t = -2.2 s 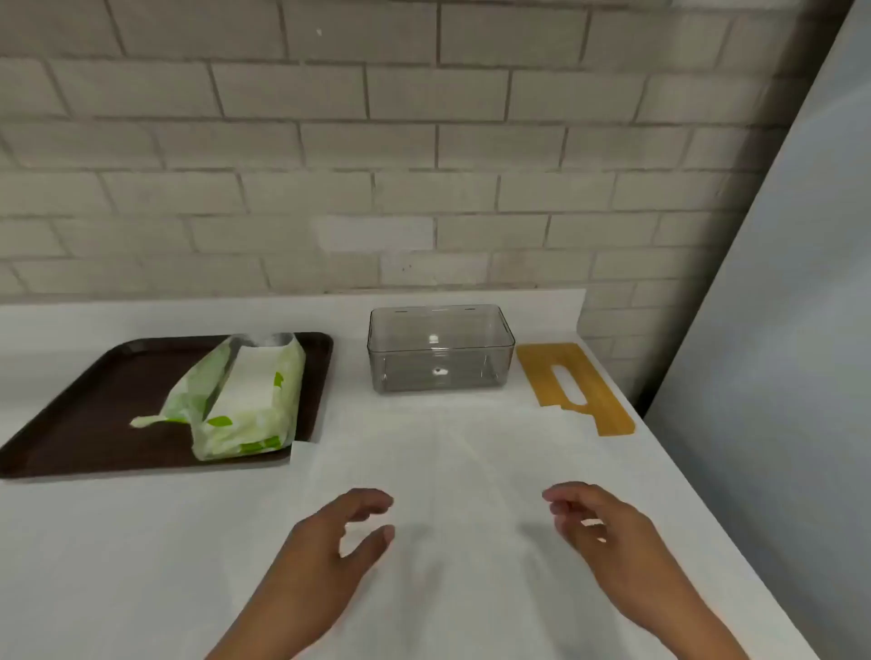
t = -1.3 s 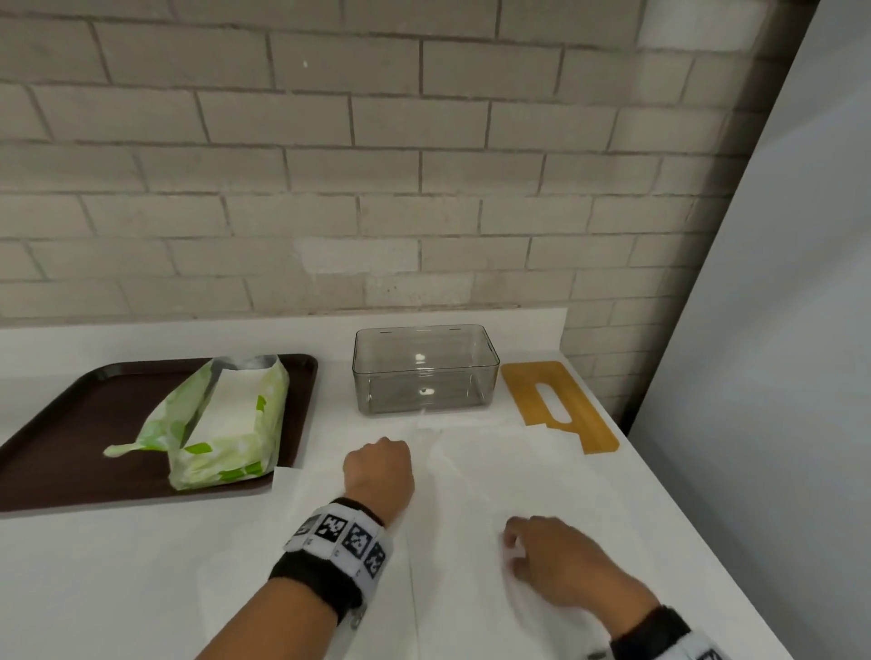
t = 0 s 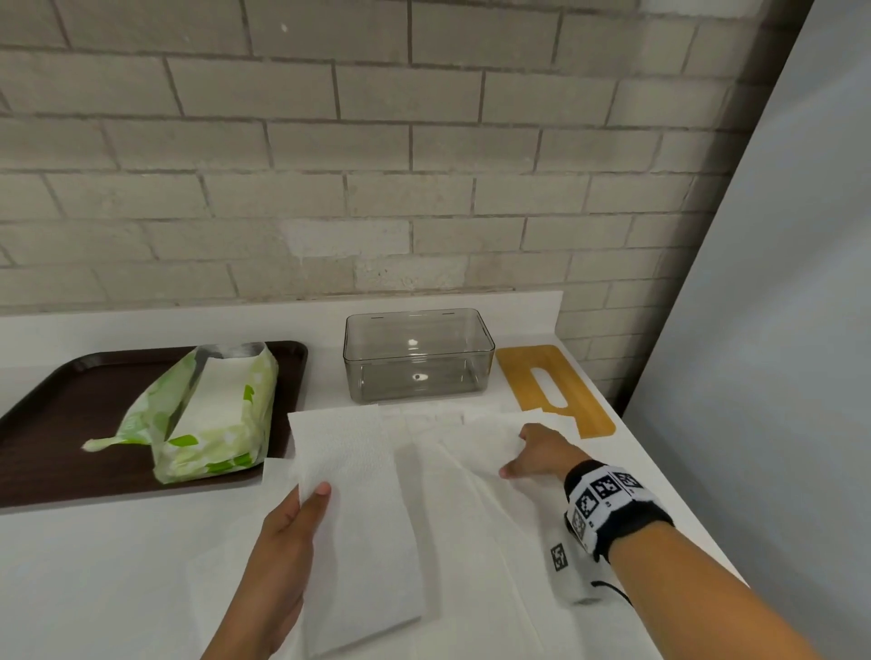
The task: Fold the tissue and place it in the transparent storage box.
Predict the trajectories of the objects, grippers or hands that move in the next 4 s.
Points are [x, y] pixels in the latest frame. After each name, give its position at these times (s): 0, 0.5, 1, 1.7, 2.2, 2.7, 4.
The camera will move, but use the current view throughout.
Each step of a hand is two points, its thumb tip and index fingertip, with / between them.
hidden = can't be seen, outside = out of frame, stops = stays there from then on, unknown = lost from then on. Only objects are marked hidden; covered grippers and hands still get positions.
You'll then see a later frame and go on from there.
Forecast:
white tissue stack: [358, 528] [364, 505] [441, 577] [427, 538] [412, 527] [320, 558] [371, 547]
white tissue sheet: [510, 469] [496, 421] [439, 457] [585, 271] hidden hidden hidden
left hand: [328, 485]/[345, 472] [332, 473]/[351, 456] [387, 465]/[429, 469] [382, 469]/[415, 472] [390, 495]/[400, 480] [307, 535]/[325, 518] [344, 506]/[378, 498]
right hand: [498, 471]/[518, 438] [523, 351]/[501, 348] [460, 392]/[446, 414] [604, 261]/[569, 252] [427, 425]/[428, 428] [446, 479]/[458, 465] [513, 414]/[510, 421]

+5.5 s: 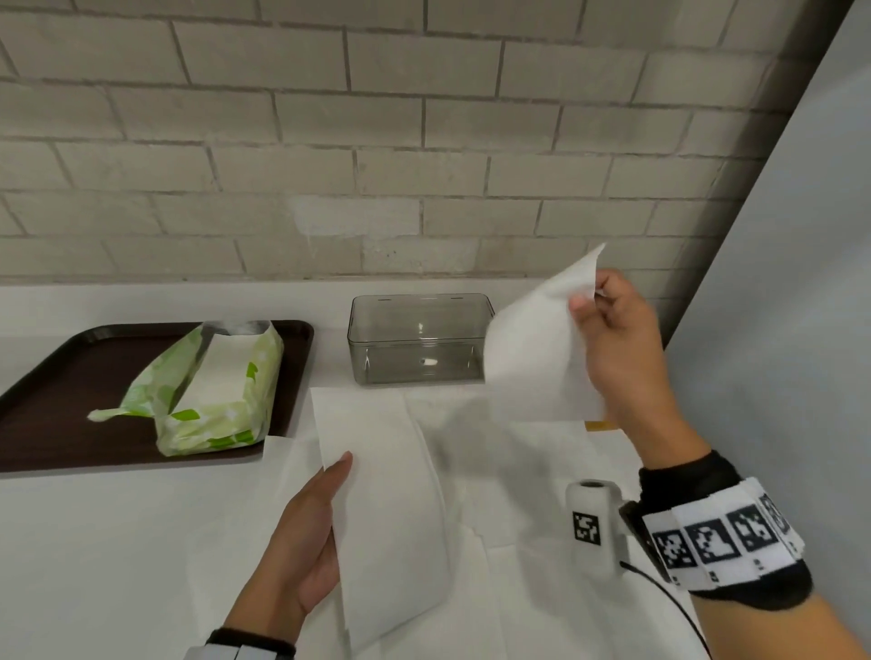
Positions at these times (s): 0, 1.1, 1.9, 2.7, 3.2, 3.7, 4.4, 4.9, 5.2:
white tissue stack: [385, 510] [426, 458] [442, 443] [449, 445] [435, 391] [441, 413] [429, 429] [435, 453] [431, 457]
left hand: [356, 454]/[381, 453] [420, 420]/[414, 410] [341, 454]/[350, 443] [417, 474]/[415, 448] [416, 406]/[408, 378] [431, 416]/[415, 389] [352, 445]/[356, 420] [363, 462]/[375, 439] [364, 459]/[370, 449]
right hand: [575, 292]/[560, 289] [429, 432]/[447, 398] [509, 419]/[507, 402] [472, 391]/[479, 374] [454, 384]/[466, 355] [458, 398]/[477, 364] [505, 421]/[498, 401] [503, 452]/[492, 424] [499, 458]/[494, 438]

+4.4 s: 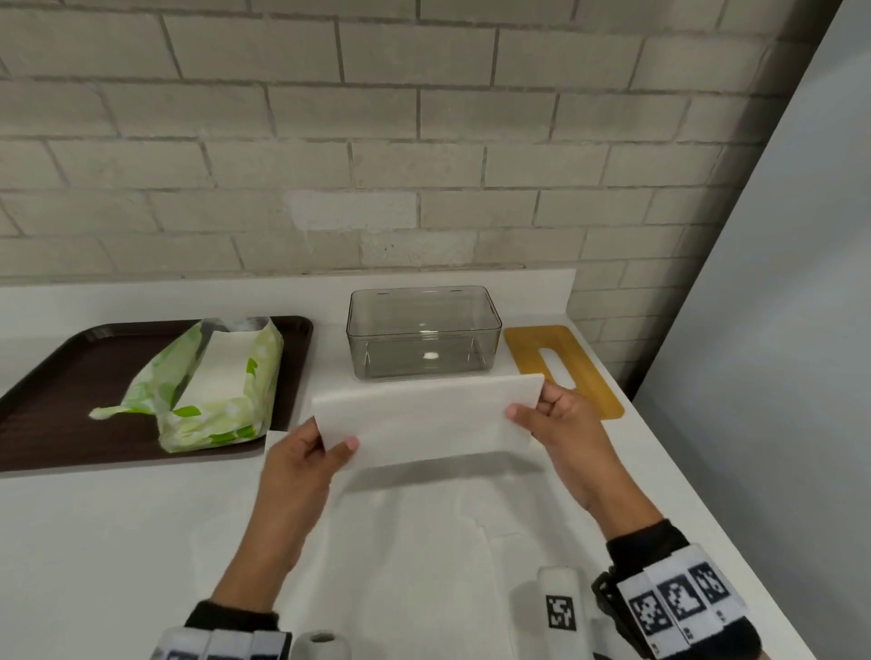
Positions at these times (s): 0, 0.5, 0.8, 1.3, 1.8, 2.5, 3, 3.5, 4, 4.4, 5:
white tissue stack: [429, 420] [435, 445] [432, 448] [422, 431] [429, 410] [445, 404] [347, 429] [361, 470] [406, 460] [408, 425] [403, 418]
left hand: [353, 437]/[355, 413] [364, 455]/[376, 432] [365, 451]/[371, 442] [410, 409]/[405, 388] [413, 414]/[400, 391] [436, 425]/[432, 415] [342, 420]/[331, 399] [350, 438]/[345, 413] [360, 400]/[379, 389] [390, 408]/[384, 380] [394, 404]/[379, 376]
right hand: [504, 412]/[498, 391] [504, 442]/[492, 414] [500, 449]/[494, 429] [439, 377]/[450, 341] [433, 407]/[446, 374] [451, 431]/[460, 395] [534, 443]/[545, 438] [513, 415]/[518, 412] [431, 397]/[435, 430] [422, 400]/[417, 378] [420, 455]/[428, 408]

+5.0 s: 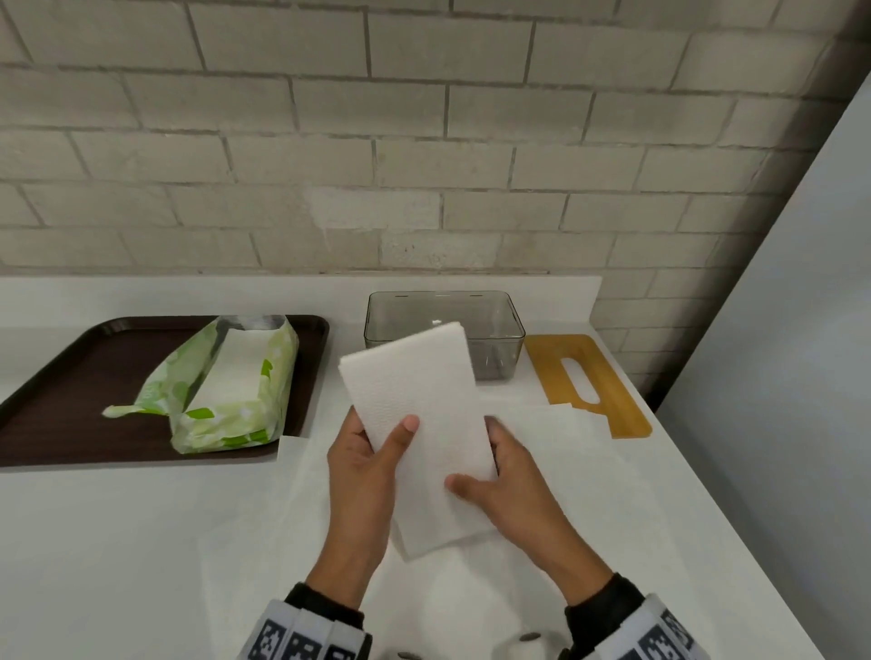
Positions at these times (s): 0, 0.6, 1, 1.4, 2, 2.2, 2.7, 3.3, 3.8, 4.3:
white tissue stack: [425, 435] [449, 447] [448, 462] [463, 459] [445, 409] [424, 394] [308, 465] [383, 455] [439, 466] [443, 423]
white tissue sheet: hidden hidden hidden hidden hidden hidden [448, 489] [478, 418] hidden hidden
left hand: [417, 421]/[401, 390] [366, 454]/[370, 437] [374, 472]/[380, 444] [419, 516]/[411, 498] [432, 421]/[419, 381] [408, 399]/[398, 376] [298, 454]/[288, 438] [367, 449]/[366, 403] [420, 429]/[422, 388] [420, 417]/[404, 377]
right hand: [440, 474]/[451, 424] [518, 434]/[518, 417] [507, 463]/[513, 427] [508, 399]/[529, 383] [455, 408]/[466, 370] [445, 435]/[446, 411] [444, 496]/[468, 474] [486, 335]/[492, 337] [443, 346]/[464, 327] [458, 396]/[474, 359]

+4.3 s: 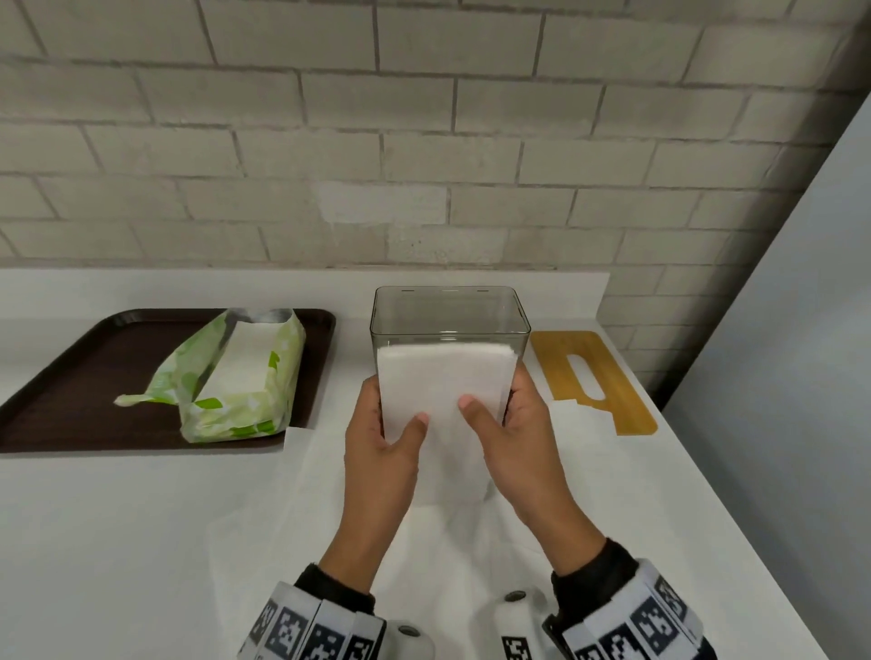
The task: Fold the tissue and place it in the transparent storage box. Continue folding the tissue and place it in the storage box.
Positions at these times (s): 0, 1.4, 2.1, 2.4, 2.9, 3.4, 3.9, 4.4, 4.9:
white tissue stack: [446, 415] [460, 453] [462, 418] [458, 391] [455, 410] [493, 314] [438, 299] [432, 356] [453, 355]
white tissue stack: hidden hidden hidden hidden hidden [385, 457] [427, 430] [353, 474] [389, 500]
left hand: [424, 409]/[409, 369] [382, 459]/[393, 436] [456, 413]/[444, 380] [446, 403]/[432, 374] [422, 439]/[420, 404] [427, 521]/[414, 466] [405, 442]/[402, 417] [336, 481]/[338, 458] [376, 477]/[375, 477]
right hand: [462, 388]/[478, 352] [523, 456]/[524, 440] [475, 376]/[486, 334] [463, 394]/[472, 367] [465, 415]/[471, 387] [504, 309]/[501, 295] [446, 287]/[438, 277] [455, 353]/[449, 342] [510, 318]/[493, 315]

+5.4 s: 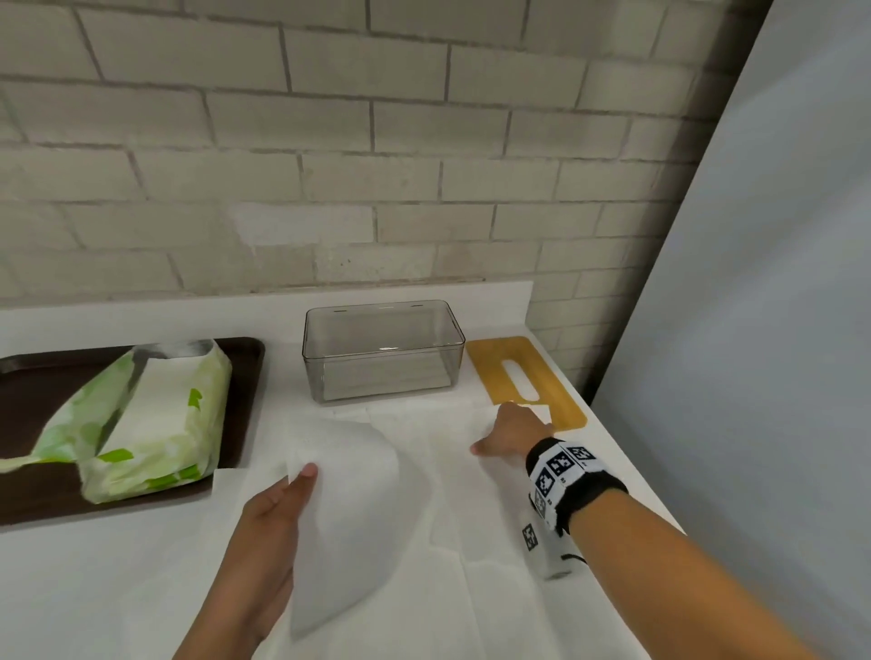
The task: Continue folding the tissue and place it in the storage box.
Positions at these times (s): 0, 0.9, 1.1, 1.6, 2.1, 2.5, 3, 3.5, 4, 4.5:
white tissue stack: [347, 517] [317, 509] [349, 505] [243, 549] [234, 563] [298, 544] [303, 571] [260, 584] [377, 541] [397, 444]
white tissue sheet: [483, 476] [392, 469] hidden hidden hidden hidden hidden hidden hidden hidden
white tissue sheet: hidden hidden hidden [371, 495] [336, 429] hidden hidden hidden hidden hidden
white tissue sheet: hidden hidden hidden hidden hidden hidden [402, 513] [373, 489] hidden hidden
left hand: [320, 461]/[347, 466] [295, 459]/[329, 441] [287, 454]/[333, 440] [213, 520]/[239, 498] [188, 528]/[218, 510] [235, 493]/[307, 483] [269, 538]/[295, 520] [217, 548]/[251, 529] [308, 479]/[356, 469] [377, 454]/[366, 421]
right hand: [472, 446]/[497, 429] [378, 372]/[390, 414] [323, 427]/[344, 438] [368, 443]/[390, 453] [360, 401]/[354, 391] [328, 441]/[327, 448] [392, 461]/[411, 446] [382, 431]/[398, 422] [386, 397]/[386, 398] [414, 429]/[419, 402]

